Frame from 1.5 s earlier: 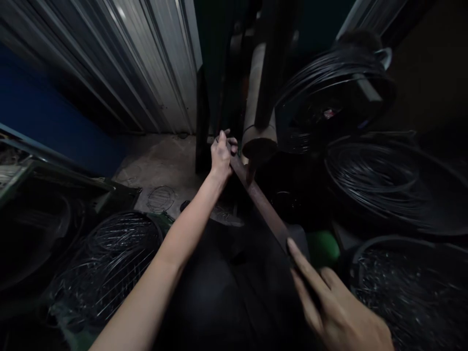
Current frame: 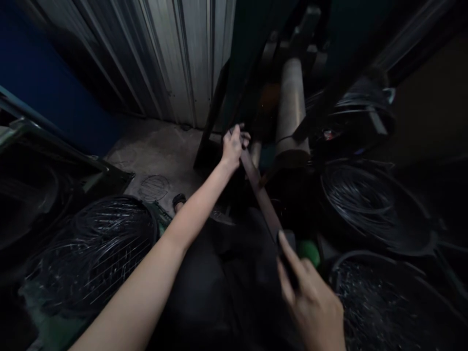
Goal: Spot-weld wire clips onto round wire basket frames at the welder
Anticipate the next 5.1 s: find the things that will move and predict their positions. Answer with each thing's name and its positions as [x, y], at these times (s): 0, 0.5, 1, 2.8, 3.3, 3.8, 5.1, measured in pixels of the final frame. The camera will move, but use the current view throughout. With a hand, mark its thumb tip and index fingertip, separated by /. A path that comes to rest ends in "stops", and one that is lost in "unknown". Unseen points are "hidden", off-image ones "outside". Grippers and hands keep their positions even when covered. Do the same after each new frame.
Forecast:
flat metal file: [263, 199] [264, 171] [284, 216] hidden hidden hidden hidden
left hand: [237, 113]/[245, 112] [235, 113]/[244, 112] [205, 186]/[200, 179] [231, 282]/[232, 279] unknown
right hand: [284, 236]/[284, 212] [284, 240]/[284, 216] [303, 261]/[304, 245] unknown

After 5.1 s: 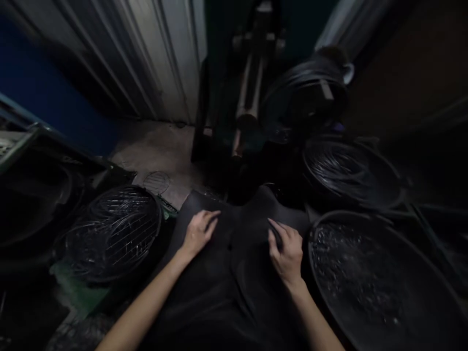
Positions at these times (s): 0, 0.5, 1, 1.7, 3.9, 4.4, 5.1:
steel thermos bottle: hidden hidden hidden [223, 225] hidden hidden [197, 250]
grey thermos cap: hidden hidden hidden [252, 224] hidden hidden [226, 260]
left hand: [215, 223]/[219, 215] [193, 205]/[196, 198] [194, 202]/[195, 196] [250, 240]/[236, 202] unknown
right hand: [267, 231]/[265, 220] [237, 175]/[241, 169] unknown

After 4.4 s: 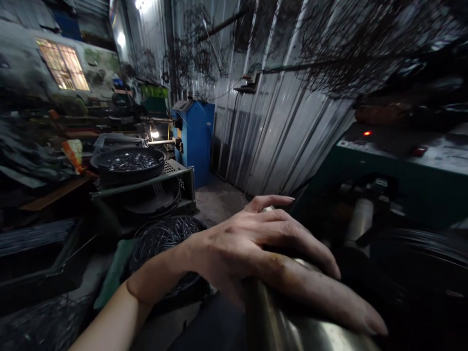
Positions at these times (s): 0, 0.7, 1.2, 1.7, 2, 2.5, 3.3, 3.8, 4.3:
steel thermos bottle: [292, 307] [273, 335] outside [290, 336] [299, 323] [296, 288] hidden hidden hidden
left hand: [321, 312]/[335, 300] outside/[294, 321] outside/[310, 345] outside/[324, 340] outside/[327, 331] [280, 304]/[290, 298] [277, 303]/[285, 296] [273, 265]/[276, 264] outside

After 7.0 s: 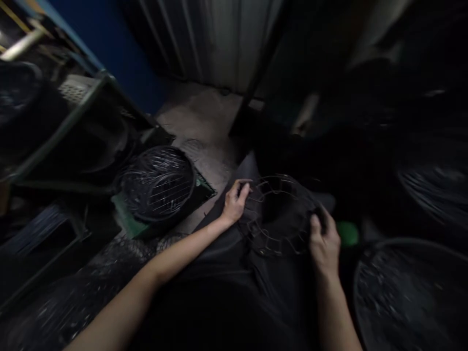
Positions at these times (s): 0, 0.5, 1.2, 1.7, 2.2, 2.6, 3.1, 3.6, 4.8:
round wire basket frame with clips: [279, 214] [279, 216] [280, 218] [287, 218] [282, 216] [283, 215] [283, 215] [290, 217] [279, 221]
round wire grate: hidden hidden [196, 169] [289, 212] [284, 211] [284, 210] [286, 211] [290, 219] [279, 222]
left hand: [248, 186]/[253, 183] [156, 191]/[149, 182] [167, 172]/[163, 170] [264, 185]/[266, 173] [263, 189]/[267, 178] [266, 181]/[268, 175] [266, 187]/[267, 179] [258, 184]/[263, 182] [258, 191]/[258, 189]

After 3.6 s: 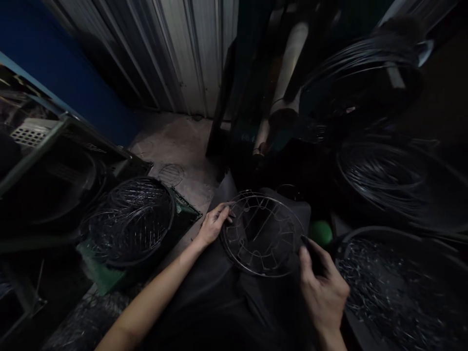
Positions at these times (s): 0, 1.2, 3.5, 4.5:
round wire basket frame with clips: [262, 233] [254, 239] [244, 238] [256, 241]
round wire grate: [262, 235] [253, 241] [244, 236] [256, 240]
left hand: [228, 207]/[234, 202] [230, 213]/[231, 210] [226, 233]/[222, 216] [269, 206]/[271, 186]
right hand: [300, 249]/[301, 238] [290, 241]/[286, 232] [271, 244]/[256, 227] [295, 237]/[285, 231]

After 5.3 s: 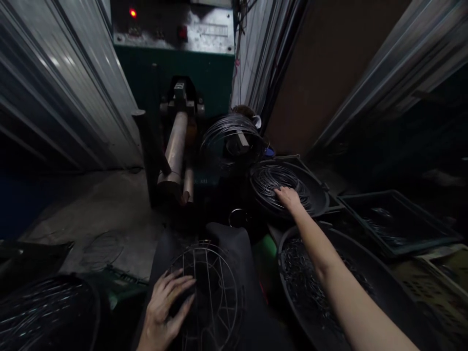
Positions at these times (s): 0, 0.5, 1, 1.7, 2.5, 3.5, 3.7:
round wire basket frame with clips: [205, 300] [205, 301] [180, 350] [204, 306] [201, 294] [207, 290] [207, 300]
round wire grate: [205, 297] [205, 299] [179, 343] [203, 302] [201, 291] [209, 290] [208, 300]
plain wire ring: hidden [300, 171] [269, 214] [204, 305] [201, 289] [206, 285] [206, 295]
left hand: [188, 299]/[194, 281] [176, 297]/[181, 280] [116, 328]/[160, 280] [151, 301]/[158, 281] [154, 300]/[160, 279] [156, 306]/[162, 281] [153, 306]/[161, 284]
right hand: [276, 198]/[277, 194] [330, 167]/[325, 165] unknown

